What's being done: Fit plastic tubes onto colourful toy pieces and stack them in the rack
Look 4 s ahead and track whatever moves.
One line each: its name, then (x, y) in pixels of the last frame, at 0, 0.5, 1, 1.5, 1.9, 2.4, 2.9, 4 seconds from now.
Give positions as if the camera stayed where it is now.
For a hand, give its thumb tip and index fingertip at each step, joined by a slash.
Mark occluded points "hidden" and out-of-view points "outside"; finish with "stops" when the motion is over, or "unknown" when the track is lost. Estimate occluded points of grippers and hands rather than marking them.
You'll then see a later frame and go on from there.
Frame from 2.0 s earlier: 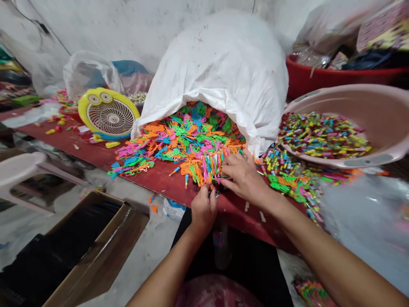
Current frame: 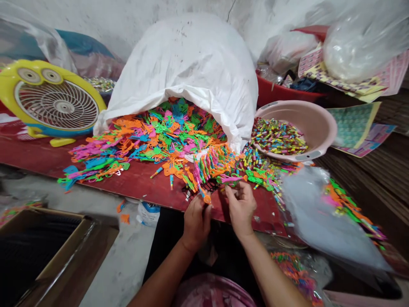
blue and orange toy piece: (204, 195) (204, 192) (206, 193) (207, 190) (207, 191) (204, 190) (204, 189) (156, 176)
pink and green toy piece: (230, 180) (222, 182) (219, 180) (217, 182) (215, 180) stops
left hand: (208, 208)/(209, 197) (208, 207)/(208, 200) (209, 207)/(207, 199) (209, 206)/(207, 198) (209, 207)/(208, 199) (207, 207)/(206, 199) (206, 205)/(206, 199) (168, 190)/(164, 186)
right hand: (228, 187)/(232, 185) (220, 190)/(222, 196) (217, 186)/(219, 193) (216, 185)/(218, 191) (216, 183)/(216, 189) (218, 186)/(217, 184) stops

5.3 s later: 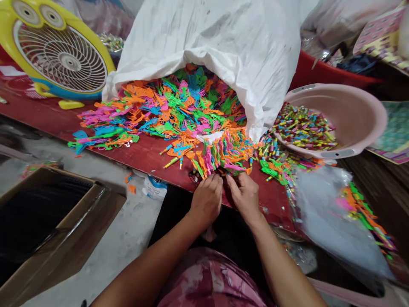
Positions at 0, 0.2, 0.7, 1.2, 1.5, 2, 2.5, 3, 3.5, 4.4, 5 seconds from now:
pink and green toy piece: (235, 169) (235, 170) (235, 171) (246, 175) (243, 179) (234, 172) (229, 170) (226, 165) stops
left hand: (220, 192)/(223, 179) (220, 192)/(224, 180) (219, 188)/(222, 172) (219, 187)/(221, 169) (217, 186)/(220, 170) (220, 184)/(219, 165) (218, 185)/(220, 173) (217, 187)/(222, 180) (215, 188)/(222, 180) (214, 190)/(221, 181) (213, 192)/(221, 186)
right hand: (230, 176)/(232, 185) (230, 179)/(232, 187) (230, 182)/(233, 190) (240, 187)/(238, 189) (242, 190)/(241, 194) (232, 183)/(234, 192) (229, 181)/(229, 186) (228, 174)/(230, 184) (227, 173)/(229, 182) (227, 173)/(226, 178) (228, 174)/(229, 181)

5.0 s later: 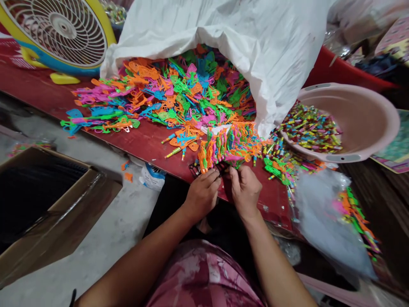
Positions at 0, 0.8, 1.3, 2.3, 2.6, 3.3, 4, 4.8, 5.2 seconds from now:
black rack stacked with colourful toy pieces: (224, 147) (225, 146) (225, 145) (245, 140) (244, 140) (245, 142) (229, 141) (234, 140) (245, 140)
left hand: (216, 187)/(224, 181) (216, 186)/(225, 180) (217, 186)/(225, 180) (246, 174)/(251, 153) (248, 154)/(250, 146) (251, 153)/(254, 137) (232, 163)/(228, 165) (229, 168)/(229, 166) (236, 144)/(244, 138)
right hand: (233, 170)/(233, 177) (233, 170)/(233, 177) (233, 170)/(231, 176) (235, 169)/(233, 167) (231, 163)/(229, 169) (230, 169)/(231, 167) (236, 169)/(234, 162) (246, 164)/(247, 157) (241, 154)/(239, 156)

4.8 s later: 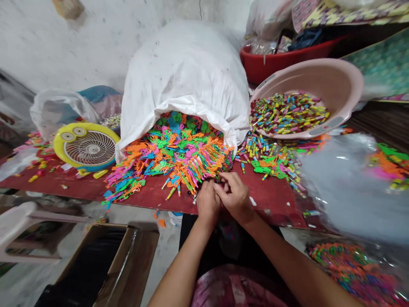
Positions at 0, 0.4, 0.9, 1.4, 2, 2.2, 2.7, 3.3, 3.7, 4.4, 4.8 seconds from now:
blue and orange toy piece: hidden hidden hidden hidden hidden hidden hidden hidden hidden (166, 185) (194, 204)
left hand: (216, 189)/(217, 186) (198, 173)/(204, 165) (201, 174)/(201, 172) (202, 174)/(201, 173) (203, 173)/(202, 174) (200, 171)/(204, 163) (199, 167)/(202, 159) (214, 171)/(210, 166) (207, 176)/(204, 164) (166, 197)/(165, 199) (199, 216)/(199, 213)
right hand: (218, 182)/(218, 176) (211, 176)/(212, 178) (213, 175)/(215, 180) (211, 176)/(214, 182) (213, 174)/(218, 181) (212, 174)/(217, 183) (209, 174)/(212, 177) (216, 178)/(215, 182) (216, 180)/(215, 181) (223, 191)/(219, 190) (205, 213)/(201, 207)

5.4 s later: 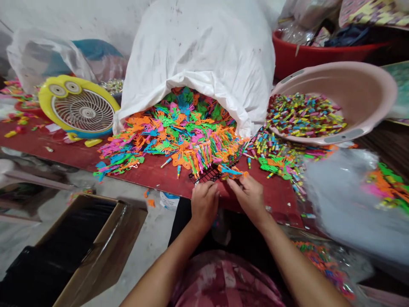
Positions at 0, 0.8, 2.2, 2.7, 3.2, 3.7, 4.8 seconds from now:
black rack stacked with colourful toy pieces: (214, 155) (212, 155) (216, 149) (221, 147) (221, 149) (222, 153) (216, 151)
blue and orange toy piece: (230, 172) (221, 169) (223, 167) hidden hidden hidden (220, 166)
left hand: (217, 192)/(219, 186) (216, 190)/(217, 190) (225, 169)/(221, 157) (223, 163)/(221, 156) (224, 161)/(224, 152) (220, 161)/(219, 158) (205, 177)/(203, 175)
right hand: (230, 180)/(228, 183) (220, 176)/(221, 181) (219, 173)/(217, 176) (217, 170)/(217, 175) (216, 171)/(215, 171) (225, 178)/(221, 176) (221, 175)/(220, 177)

